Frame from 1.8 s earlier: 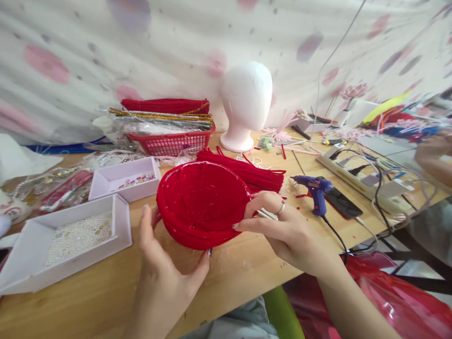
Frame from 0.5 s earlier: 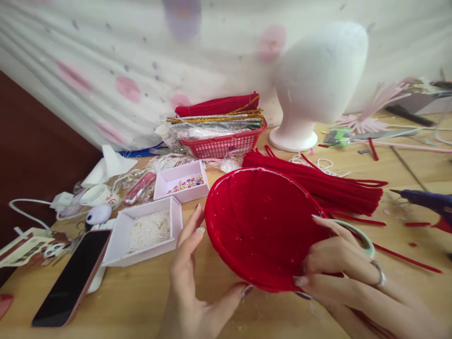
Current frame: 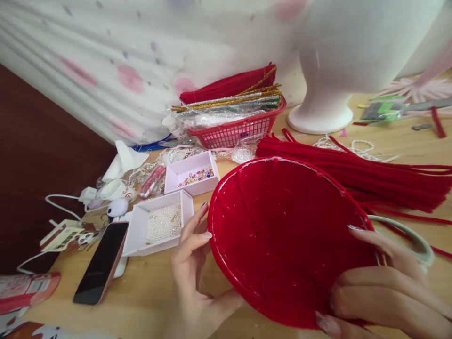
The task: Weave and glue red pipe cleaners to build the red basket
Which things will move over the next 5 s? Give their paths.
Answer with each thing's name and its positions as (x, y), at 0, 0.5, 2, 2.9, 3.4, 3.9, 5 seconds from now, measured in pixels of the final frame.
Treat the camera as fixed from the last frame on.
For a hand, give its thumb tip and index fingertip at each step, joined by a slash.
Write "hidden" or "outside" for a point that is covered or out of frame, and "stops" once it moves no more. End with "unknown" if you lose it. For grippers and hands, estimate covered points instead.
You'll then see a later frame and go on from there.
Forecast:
red pipe-cleaner basket: (290, 240) (292, 238) (295, 232) (297, 241) (303, 249) stops
left hand: (251, 279)/(209, 236) (237, 260)/(209, 230) (266, 257)/(258, 233) (278, 269)/(275, 254) (286, 273)/(278, 262) (285, 277)/(295, 268) (272, 282)/(230, 251)

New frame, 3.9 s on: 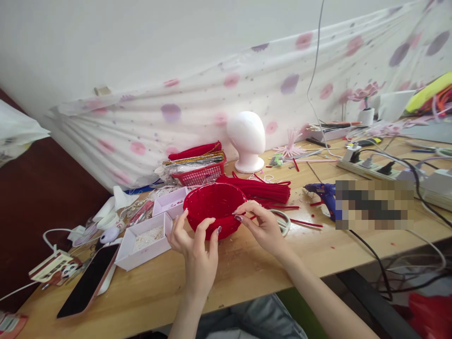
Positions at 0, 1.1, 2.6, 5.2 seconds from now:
left hand: (213, 227)/(214, 219) (209, 235)/(187, 212) (206, 234)/(212, 228) (209, 231)/(209, 230)
right hand: (238, 214)/(235, 214) (237, 219)/(231, 222) (240, 236)/(237, 221) (239, 232)/(233, 223)

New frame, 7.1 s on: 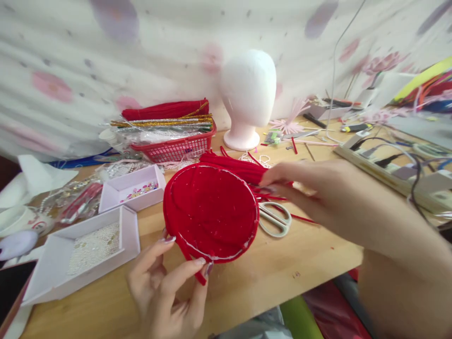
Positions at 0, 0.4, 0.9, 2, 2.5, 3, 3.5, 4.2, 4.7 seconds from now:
blue hot glue gun: (334, 189) (334, 189) (334, 189) (334, 189) (336, 185) (322, 268) (254, 233) (257, 232) (267, 239)
left hand: (195, 255)/(199, 262) (197, 256)/(198, 257) (196, 256)/(199, 258) (196, 254)/(195, 259) (206, 260)/(200, 260) (205, 263)/(189, 261) (207, 261)/(176, 257) (207, 266)/(180, 260) (208, 262)/(186, 259)
right hand: (275, 185)/(266, 199) (347, 194)/(320, 174) outside/(344, 206) (410, 231)/(383, 231) (322, 186)/(329, 192) (270, 292)/(270, 269) (226, 241)/(249, 250) (229, 247)/(256, 250) (242, 251)/(275, 260)

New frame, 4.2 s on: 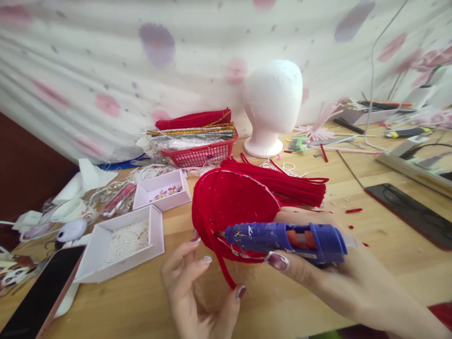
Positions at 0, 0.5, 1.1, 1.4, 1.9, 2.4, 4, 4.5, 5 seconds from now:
blue hot glue gun: (288, 241) (303, 255) (316, 267) (324, 272) (337, 280) (338, 283) hidden (439, 222) (389, 220)
left hand: (228, 273)/(205, 260) (231, 268)/(211, 261) (229, 271)/(211, 262) (230, 272)/(212, 261) (230, 272)/(212, 261) (230, 271)/(212, 260) (230, 269)/(214, 258) (233, 265)/(214, 258) (237, 262)/(202, 245)
right hand: (258, 254)/(285, 262) (271, 260)/(310, 276) (276, 269)/(287, 268) (282, 278)/(292, 274) (288, 282)/(300, 285) (283, 283)/(299, 288) (333, 298)/(344, 301) (382, 206)/(376, 216) unknown

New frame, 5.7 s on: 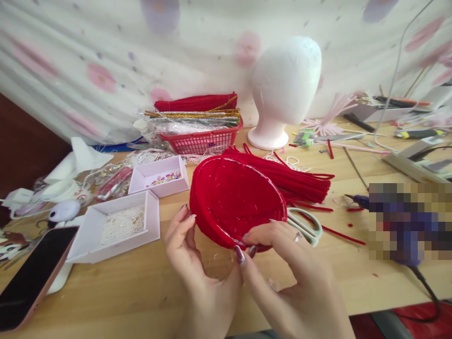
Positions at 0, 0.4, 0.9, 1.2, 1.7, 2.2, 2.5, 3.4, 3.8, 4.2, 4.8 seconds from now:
left hand: (241, 240)/(194, 218) (239, 240)/(196, 218) (241, 242)/(200, 214) (235, 241)/(198, 212) (227, 244)/(205, 218) (221, 251)/(193, 231) (201, 239)/(201, 232) (188, 234)/(195, 230) (196, 233)/(205, 234) (160, 234)/(166, 230) (176, 241)/(185, 237)
right hand: (247, 251)/(245, 250) (248, 247)/(246, 255) (255, 246)/(248, 250) (253, 248)/(242, 247) (251, 250)/(242, 255) (253, 263)/(244, 264) (259, 254)/(249, 255) (257, 245)/(247, 245) (254, 245)/(242, 249) (256, 247)/(243, 250) (262, 249)/(250, 250)

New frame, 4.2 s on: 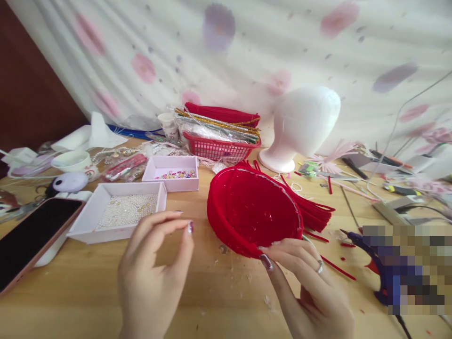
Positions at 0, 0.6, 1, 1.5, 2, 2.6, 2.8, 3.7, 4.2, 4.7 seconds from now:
red pipe-cleaner basket: (254, 212) (257, 212) (246, 226) (247, 226) (248, 224) (249, 224) (256, 229) (267, 231) stops
left hand: (184, 227)/(189, 224) (196, 237)/(208, 234) (196, 256)/(189, 219) (237, 280)/(202, 228) (240, 282)/(203, 232) (238, 285)/(195, 223) (235, 286)/(194, 220) (214, 247)/(227, 223) (249, 256)/(282, 249) (244, 257)/(281, 237)
right hand: (271, 258)/(262, 258) (274, 262)/(267, 260) (259, 289)/(248, 285) (259, 287)/(251, 286) (256, 286)/(248, 282) (265, 283)/(257, 280) (271, 286)/(265, 284) (305, 247)/(297, 260) (301, 245)/(296, 264) (296, 246)/(296, 267)

